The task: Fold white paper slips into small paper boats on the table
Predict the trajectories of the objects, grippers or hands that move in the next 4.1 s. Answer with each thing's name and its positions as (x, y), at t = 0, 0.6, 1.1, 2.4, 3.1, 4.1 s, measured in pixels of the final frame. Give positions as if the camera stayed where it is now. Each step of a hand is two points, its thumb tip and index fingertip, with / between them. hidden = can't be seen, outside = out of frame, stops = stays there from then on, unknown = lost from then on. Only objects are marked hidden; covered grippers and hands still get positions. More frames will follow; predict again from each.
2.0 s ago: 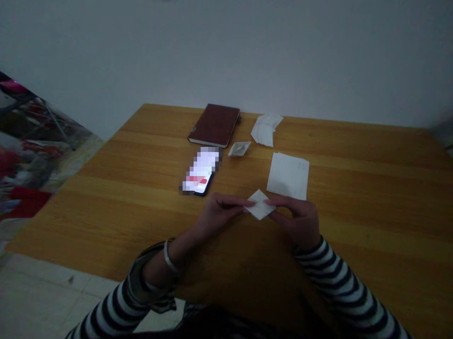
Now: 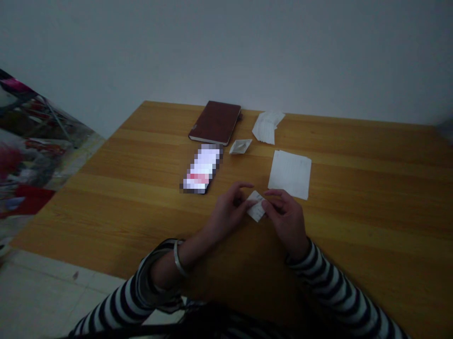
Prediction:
small folded white paper boat: (256, 206) (257, 197) (257, 195) (256, 212) (257, 200) (258, 200)
left hand: (255, 201)/(253, 188) (252, 200)/(254, 190) (246, 193)/(245, 175) (258, 201)/(254, 217) (257, 198)/(266, 209) (259, 201)/(267, 207)
right hand: (262, 201)/(263, 195) (263, 203)/(261, 193) (265, 201)/(264, 191) (259, 201)/(260, 208) (264, 199)/(260, 199) (265, 199)/(261, 195)

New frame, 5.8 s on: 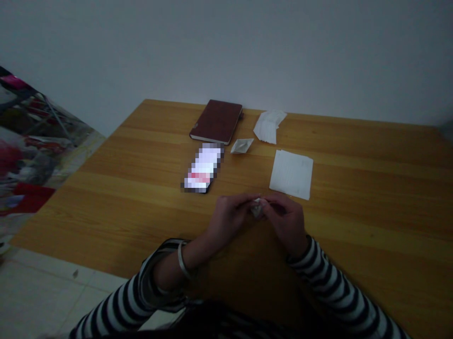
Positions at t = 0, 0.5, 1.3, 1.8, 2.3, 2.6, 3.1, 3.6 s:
small folded white paper boat: (257, 208) (257, 210) (264, 203) (267, 200) (262, 203) (260, 203) (255, 200) (257, 199)
left hand: (255, 203)/(261, 198) (256, 203)/(258, 206) (267, 214)/(256, 210) (263, 206)/(262, 205) (255, 200)/(253, 196) (252, 205)/(254, 204) (248, 201)/(254, 195) (247, 202)/(257, 194)
right hand: (261, 202)/(258, 203) (259, 204)/(257, 206) (274, 196)/(273, 199) (282, 198)/(279, 202) (262, 201)/(262, 204) (260, 205)/(259, 203) (266, 202)/(259, 202) (265, 201)/(261, 203)

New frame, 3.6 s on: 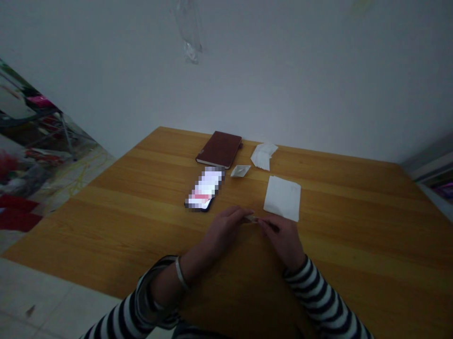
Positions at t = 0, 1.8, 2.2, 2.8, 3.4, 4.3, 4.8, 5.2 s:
small folded white paper boat: (253, 218) (245, 171) (248, 172) (248, 170) (243, 167) stops
nested white paper boats: (241, 171) (244, 179) (246, 181) (247, 182) (243, 179) (237, 174) stops
white paper slip: (282, 198) (282, 198) (282, 198) (282, 198) (282, 198) (283, 196) (283, 196) (269, 212)
left hand: (244, 221)/(253, 214) (241, 173)/(245, 169) (250, 184)/(250, 174) (255, 182)/(253, 171) (247, 178)/(243, 166) (268, 214)/(275, 200) (267, 205)/(273, 200) (251, 180)/(259, 185)
right hand: (260, 221)/(256, 223) (247, 167)/(247, 169) (250, 179)/(248, 176) (250, 178)/(246, 177) unknown

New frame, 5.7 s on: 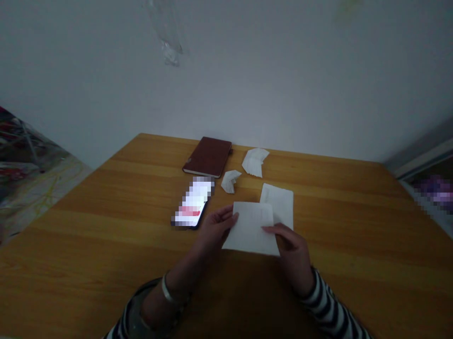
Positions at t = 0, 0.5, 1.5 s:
white paper slip: (251, 228) (263, 225) (265, 230)
left hand: (242, 214)/(241, 205) (248, 221)/(245, 204) (253, 222)/(260, 233)
right hand: (263, 241)/(263, 231) (271, 230)/(269, 235) (274, 230)/(278, 245)

